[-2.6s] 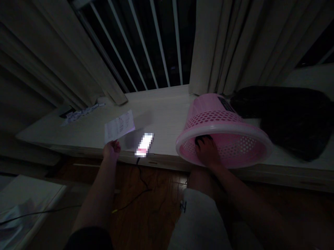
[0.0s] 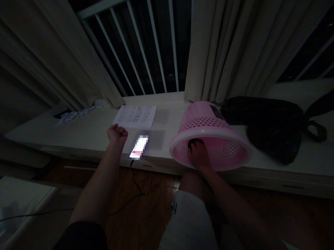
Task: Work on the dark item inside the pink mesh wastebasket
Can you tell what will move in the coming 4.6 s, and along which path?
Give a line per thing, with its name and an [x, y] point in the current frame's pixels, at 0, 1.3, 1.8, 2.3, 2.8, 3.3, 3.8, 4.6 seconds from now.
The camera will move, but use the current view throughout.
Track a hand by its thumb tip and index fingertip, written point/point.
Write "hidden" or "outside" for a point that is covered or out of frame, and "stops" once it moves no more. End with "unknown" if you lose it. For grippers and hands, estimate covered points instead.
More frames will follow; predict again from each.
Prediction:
printed paper sheet: [135, 117] [138, 130] [140, 129] [145, 138] stops
pink mesh wastebasket: [208, 134] [208, 134] [208, 134] [208, 134] [207, 137] [202, 134] [207, 134] [200, 134]
white wastebasket rim ring: [211, 148] [211, 148] [211, 148] [211, 148] [206, 149] [201, 147] [208, 146] [199, 144]
small black cloth: [195, 143] [195, 143] [195, 143] [195, 143] [197, 144] [192, 140] [203, 139] [198, 139]
left hand: [119, 125]/[115, 128] [127, 127]/[124, 129] [128, 130]/[128, 131] [138, 120]/[137, 121] [196, 135]/[203, 122] [183, 132]/[190, 123] [185, 137]/[185, 127] [186, 136]/[186, 125]
right hand: [190, 149]/[191, 145] [190, 149]/[191, 145] [189, 149]/[190, 145] [189, 150]/[190, 146] [191, 150]/[192, 147] [189, 146]/[187, 143] [198, 146]/[197, 142] [194, 146]/[195, 144]

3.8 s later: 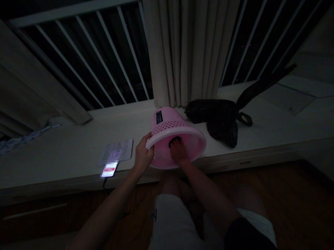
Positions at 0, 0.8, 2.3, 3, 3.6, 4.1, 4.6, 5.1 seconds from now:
white wastebasket rim ring: [175, 147] [167, 147] [176, 146] [176, 146] [177, 146] [175, 147] stops
left hand: [153, 143]/[153, 134] [154, 142]/[153, 132] [153, 148]/[152, 137] [154, 148]/[151, 140] [155, 148]/[152, 141] [154, 149]/[148, 138] [153, 146]/[146, 138] [153, 155]/[142, 143]
right hand: [172, 148]/[171, 145] [168, 149]/[169, 147] [166, 149]/[165, 148] [166, 150]/[165, 148] [164, 148]/[163, 147] [166, 150]/[165, 148] stops

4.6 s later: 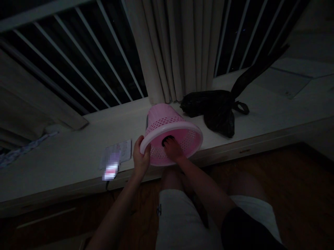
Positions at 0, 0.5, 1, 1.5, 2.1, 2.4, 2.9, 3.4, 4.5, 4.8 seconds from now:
pink mesh wastebasket: [169, 133] [168, 134] [168, 135] [168, 135] [169, 134] [168, 135] [167, 136] hidden [167, 138] [165, 141]
white wastebasket rim ring: [171, 143] [171, 143] [170, 145] [170, 146] [172, 145] [171, 146] [170, 145] [176, 161] [170, 153] [168, 153]
small black cloth: [168, 140] [168, 140] [168, 141] [168, 141] [168, 141] [168, 141] [167, 142] hidden [168, 153] [174, 175]
left hand: [149, 144]/[143, 137] [151, 153]/[139, 143] [157, 137]/[156, 121] [156, 137]/[156, 123] [147, 146]/[141, 137] [147, 151]/[146, 149] [151, 157]/[152, 159] [156, 165]/[157, 167] [151, 164]/[155, 176] [150, 164]/[153, 177]

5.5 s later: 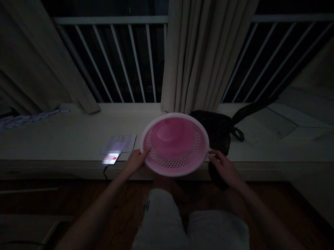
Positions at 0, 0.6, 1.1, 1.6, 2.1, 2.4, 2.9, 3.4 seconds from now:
pink mesh wastebasket: [174, 144] [174, 132] [172, 133] [173, 134] [173, 133] [172, 133] [172, 133] [180, 134]
white wastebasket rim ring: [174, 144] [175, 122] [172, 123] [173, 118] [173, 122] [173, 123] [172, 123] [181, 134]
small black cloth: [217, 175] [213, 137] [210, 135] [211, 132] [209, 134] [210, 134] [214, 121] [190, 123]
left hand: [150, 148]/[147, 161] [152, 117]/[149, 131] [150, 119]/[148, 128] [149, 121]/[153, 118] unknown
right hand: [209, 156]/[207, 154] [200, 123]/[203, 124] [196, 120]/[199, 120] [198, 115]/[199, 114] [196, 119]/[193, 116] [196, 119]/[193, 117] [207, 104]/[206, 106] [190, 120]/[187, 115]

